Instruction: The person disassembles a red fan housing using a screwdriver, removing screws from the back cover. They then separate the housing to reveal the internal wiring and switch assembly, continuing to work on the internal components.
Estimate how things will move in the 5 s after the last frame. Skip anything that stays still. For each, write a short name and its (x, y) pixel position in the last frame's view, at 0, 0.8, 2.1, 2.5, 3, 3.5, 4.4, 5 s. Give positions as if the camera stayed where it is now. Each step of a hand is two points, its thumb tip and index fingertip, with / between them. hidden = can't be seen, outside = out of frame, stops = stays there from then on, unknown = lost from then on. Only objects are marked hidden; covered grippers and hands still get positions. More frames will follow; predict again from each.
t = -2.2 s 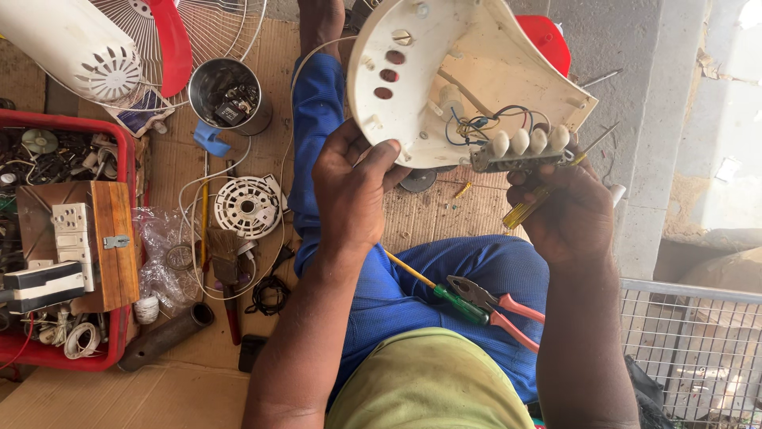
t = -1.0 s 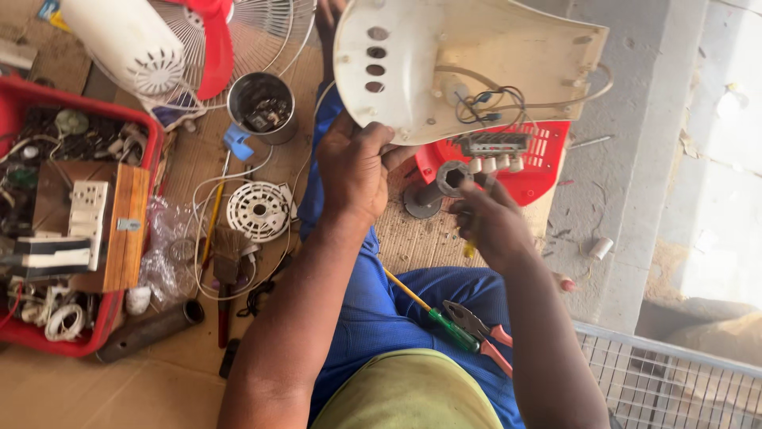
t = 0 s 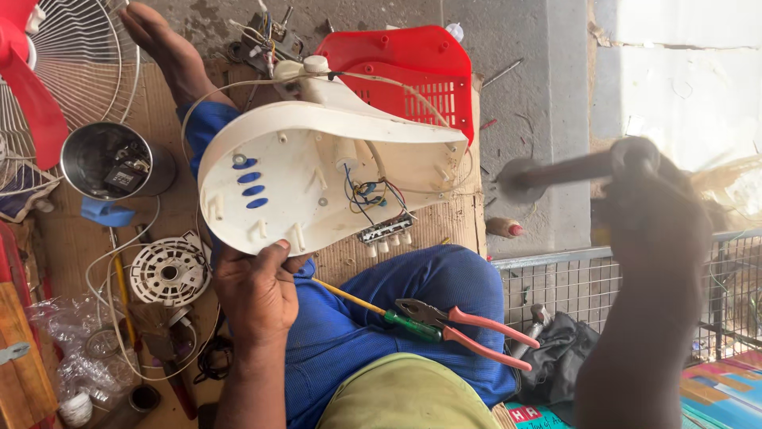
cream plastic fan housing: (324, 176) (351, 176) (354, 186) stops
four-button switch assembly: (387, 232) (402, 238) (412, 237) (412, 237) (406, 251) (409, 246) (402, 246) (402, 246)
small yellow-handled screwdriver: hidden hidden (381, 272) (431, 268) (447, 276) (446, 271) (454, 274) (477, 242)
gray flanged stand pipe: (574, 169) (571, 146) stops
left hand: (280, 244)/(264, 212) (299, 241)/(286, 217) (357, 303)/(354, 287) (369, 266)/(361, 195) (368, 271)/(356, 218) (366, 321)/(365, 303) (379, 305)/(372, 281) (172, 314)/(167, 307)
right hand: (627, 173)/(617, 170) (590, 135)/(582, 135) (371, 259)/(373, 258) (419, 260)/(418, 249) (438, 261)/(427, 223) (447, 244)/(437, 227) (452, 226)/(447, 225) (471, 221)/(464, 218)

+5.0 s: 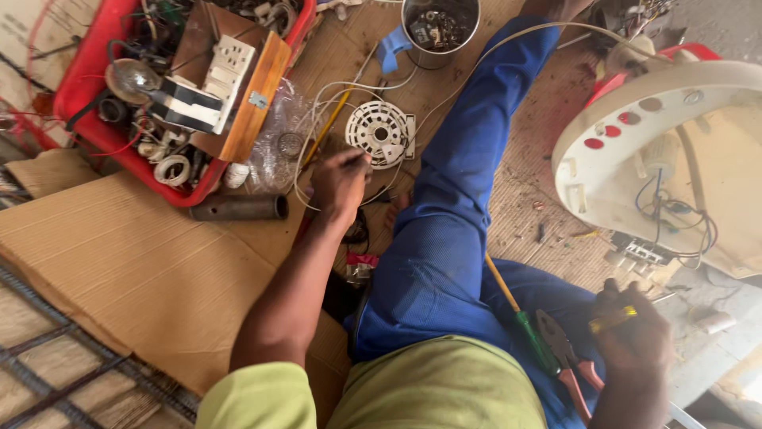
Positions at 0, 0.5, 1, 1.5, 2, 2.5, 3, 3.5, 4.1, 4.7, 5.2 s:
four-button switch assembly: (641, 259) (641, 259) (641, 259) (641, 259) (641, 259) (641, 259) (641, 259) (641, 259) (641, 259) (636, 259) (687, 230)
small yellow-handled screwdriver: (621, 313) (619, 308) (615, 304) (602, 321) (612, 319) (609, 313) (615, 318) (620, 328) (596, 326) (594, 315) (636, 284)
white plug with cord: hidden hidden (303, 160) (288, 117) (269, 66) (223, 54) (227, 58) (252, 67) (270, 45) (297, 76) (324, 108)
left hand: (367, 159)/(366, 151) (399, 145)/(404, 147) (291, 150)/(272, 144) (320, 185)/(321, 172) (271, 73)/(264, 56) (227, 60)/(219, 48) (226, 63)/(223, 51) (242, 59)/(249, 51) (310, 49)/(316, 42) (318, 69)/(322, 58) (320, 112)/(319, 96)
right hand: (636, 294)/(626, 287) (638, 288)/(625, 284) (634, 275)/(624, 274) (621, 301)/(616, 297) (616, 308)/(615, 297) (629, 287)/(618, 281) (636, 297)/(626, 289) (636, 301)/(633, 301) (625, 315)/(621, 303) (622, 308)/(623, 298) (616, 284)/(665, 249)

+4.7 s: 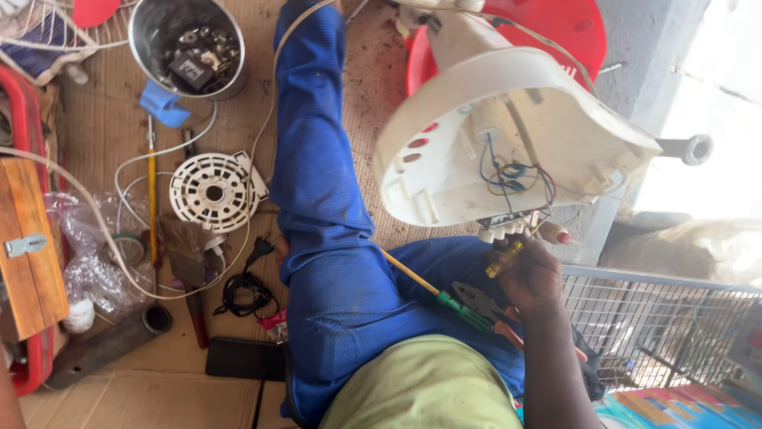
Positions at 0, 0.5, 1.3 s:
four-button switch assembly: (510, 223) (547, 236) (572, 250)
small yellow-handled screwdriver: (508, 255) (524, 232) (535, 242)
white plug with cord: (23, 223) (82, 252) (94, 306)
left hand: (45, 196)/(38, 181) (79, 261)/(60, 245) (89, 314)/(76, 306)
right hand: (528, 236)/(524, 224) (507, 243)/(532, 183) (517, 253)/(526, 211)

